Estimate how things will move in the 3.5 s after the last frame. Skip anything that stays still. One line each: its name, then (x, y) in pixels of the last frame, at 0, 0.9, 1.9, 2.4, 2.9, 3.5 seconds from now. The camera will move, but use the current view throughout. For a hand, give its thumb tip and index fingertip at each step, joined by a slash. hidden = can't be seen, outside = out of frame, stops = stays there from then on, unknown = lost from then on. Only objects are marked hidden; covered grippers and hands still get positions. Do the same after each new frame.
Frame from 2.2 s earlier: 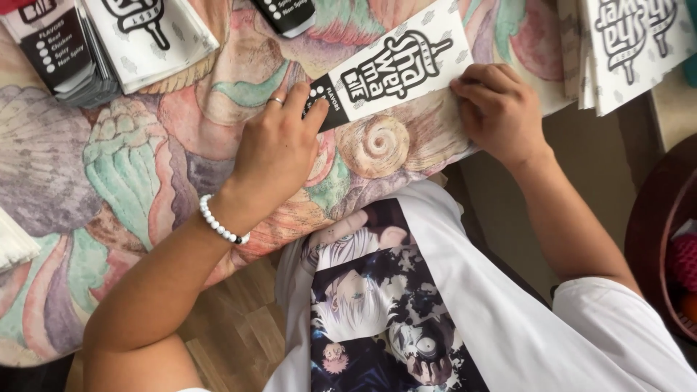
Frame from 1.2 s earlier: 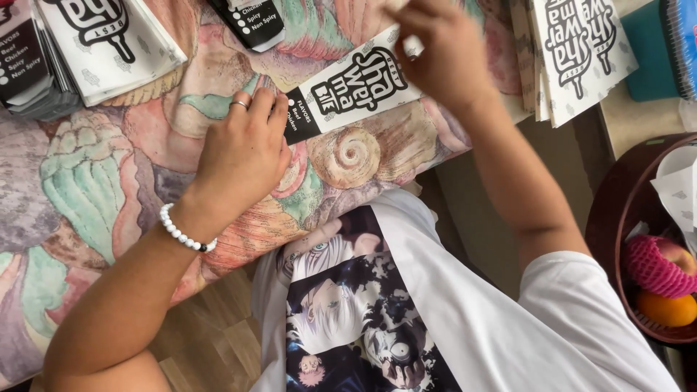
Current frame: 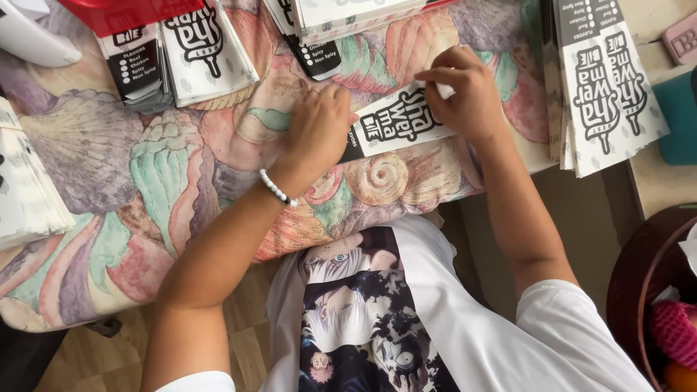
folded shawarma paper wrapper: (390, 122) (349, 128) (596, 69) (606, 80) stops
left hand: (356, 118)/(345, 111) (295, 123)/(296, 120) (319, 29)/(321, 1) outside outside outside
right hand: (427, 80)/(413, 76) (509, 99)/(530, 86) (570, 22)/(588, 1) (346, 8)/(345, 8) (350, 11)/(365, 3) (351, 5)/outside

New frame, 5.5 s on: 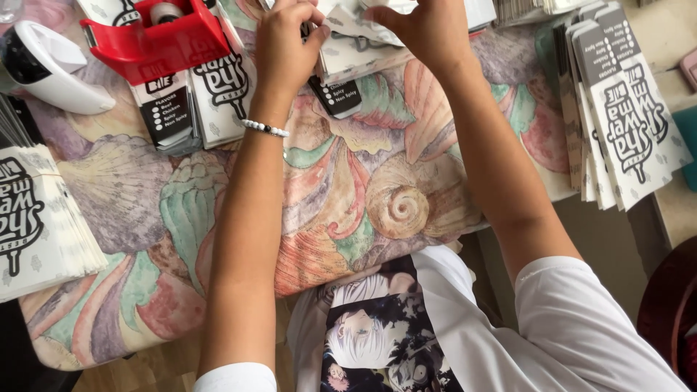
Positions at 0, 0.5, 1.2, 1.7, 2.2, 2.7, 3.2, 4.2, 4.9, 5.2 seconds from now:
printed shawarma wrapper sheet: (376, 16) (379, 35) (385, 65) (387, 102) (379, 105) (379, 108) (374, 102) (392, 153) (387, 183) (386, 183)

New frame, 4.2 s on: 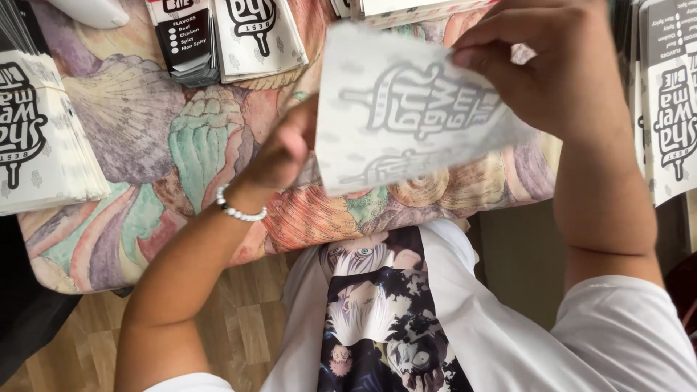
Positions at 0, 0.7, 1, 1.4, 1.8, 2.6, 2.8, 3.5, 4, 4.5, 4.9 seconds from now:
printed shawarma wrapper sheet: (430, 109) (411, 147) (408, 148) (409, 150) (413, 149) (411, 153) (411, 154) (415, 151) stops
left hand: (294, 124)/(357, 94) (341, 80)/(343, 82) (341, 89)/(340, 97) (341, 95)/(344, 90) (328, 97)/(343, 91) (346, 103)/(324, 113) (347, 106)/(326, 113) (324, 96)/(329, 90) (347, 126)/(366, 97) (350, 125)/(366, 96) (341, 123)/(375, 91)
right hand: (446, 50)/(452, 52) (396, 83)/(393, 82) (393, 95)/(390, 93) (408, 92)/(394, 93) (412, 92)/(390, 94) (407, 101)/(376, 99) (409, 104)/(365, 99) (404, 105)/(363, 96) (467, 91)/(428, 99) (486, 93)/(448, 95) (481, 103)/(436, 99)

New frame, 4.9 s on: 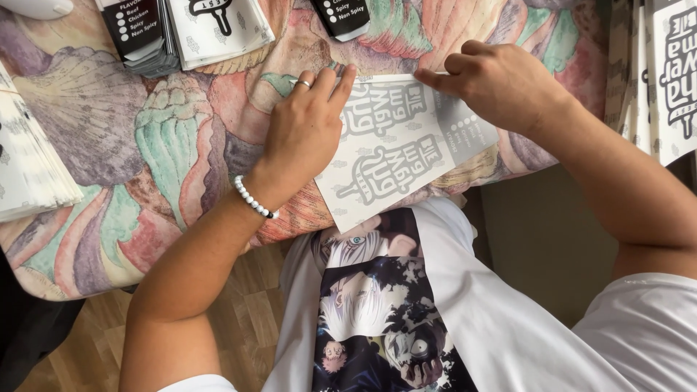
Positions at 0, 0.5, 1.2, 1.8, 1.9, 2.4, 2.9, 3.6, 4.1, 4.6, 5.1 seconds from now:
printed shawarma wrapper sheet: (403, 131) (402, 134) (402, 131) (392, 137) (394, 133) (395, 133) (398, 132) (400, 132) (420, 105) (432, 16) (454, 90)
left hand: (318, 106)/(352, 69) (326, 108)/(362, 78) (334, 114)/(368, 76) (326, 106)/(349, 78) (315, 104)/(344, 78) (328, 97)/(345, 76) (313, 98)/(352, 80) (408, 115)/(406, 58) (408, 89)/(393, 80) (381, 39)/(386, 10) (310, 130)/(343, 66)
right hand: (469, 73)/(420, 72) (464, 78)/(399, 70) (502, 77)/(492, 80) (403, 100)/(400, 89) (442, 94)/(434, 78) (377, 103)/(364, 80) (442, 82)/(432, 73) (486, 87)/(472, 80) (547, 67)/(571, 1) (482, 62)/(485, 35) (521, 42)/(534, 30)

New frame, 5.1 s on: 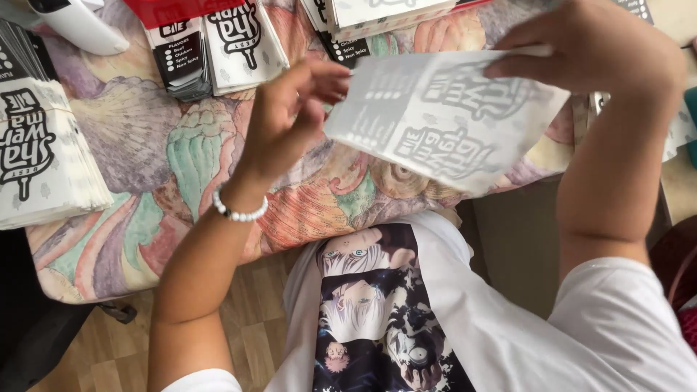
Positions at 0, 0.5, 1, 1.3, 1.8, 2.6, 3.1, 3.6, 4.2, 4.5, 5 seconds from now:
printed shawarma wrapper sheet: (441, 109) (417, 113) (403, 98) (406, 103) (410, 119) (404, 120) stops
left hand: (328, 120)/(351, 82) (337, 101)/(336, 94) (332, 98)/(334, 89) (335, 101)/(339, 99) (342, 152)/(348, 152) (339, 151)/(345, 151) (329, 150)/(346, 151) (331, 153)/(342, 155) (337, 153)/(341, 155) (336, 155)/(346, 153) (333, 151)/(340, 150)
right hand: (493, 69)/(502, 61) (425, 65)/(422, 63) (402, 120)/(403, 119) (376, 175)/(375, 158) (377, 172)/(377, 160) (383, 145)/(380, 145) (406, 145)/(404, 146) (417, 148)/(411, 143) (449, 142)/(439, 139) (446, 143)/(433, 142) (423, 150)/(413, 145)

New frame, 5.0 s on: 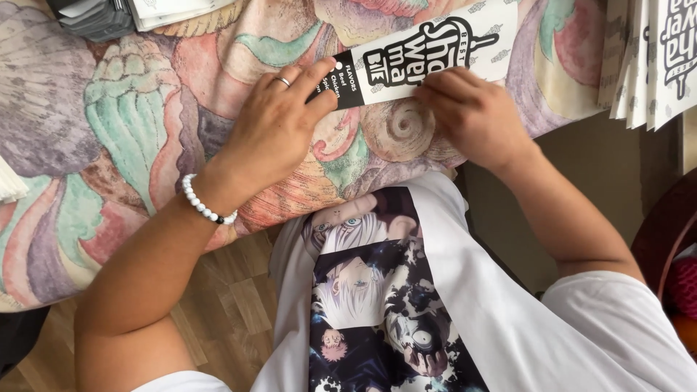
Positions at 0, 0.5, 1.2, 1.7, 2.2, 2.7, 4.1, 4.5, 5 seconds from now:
left hand: (314, 107)/(323, 104) (307, 101)/(324, 98) (301, 105)/(323, 106) (304, 104)/(322, 107) (304, 109)/(346, 97) (304, 116)/(363, 97) (317, 113)/(359, 97) (317, 111)/(363, 95) (343, 112)/(358, 73)
right hand: (426, 99)/(413, 93) (479, 83)/(454, 83) (451, 77)/(437, 69) (366, 53)/(357, 57) unknown

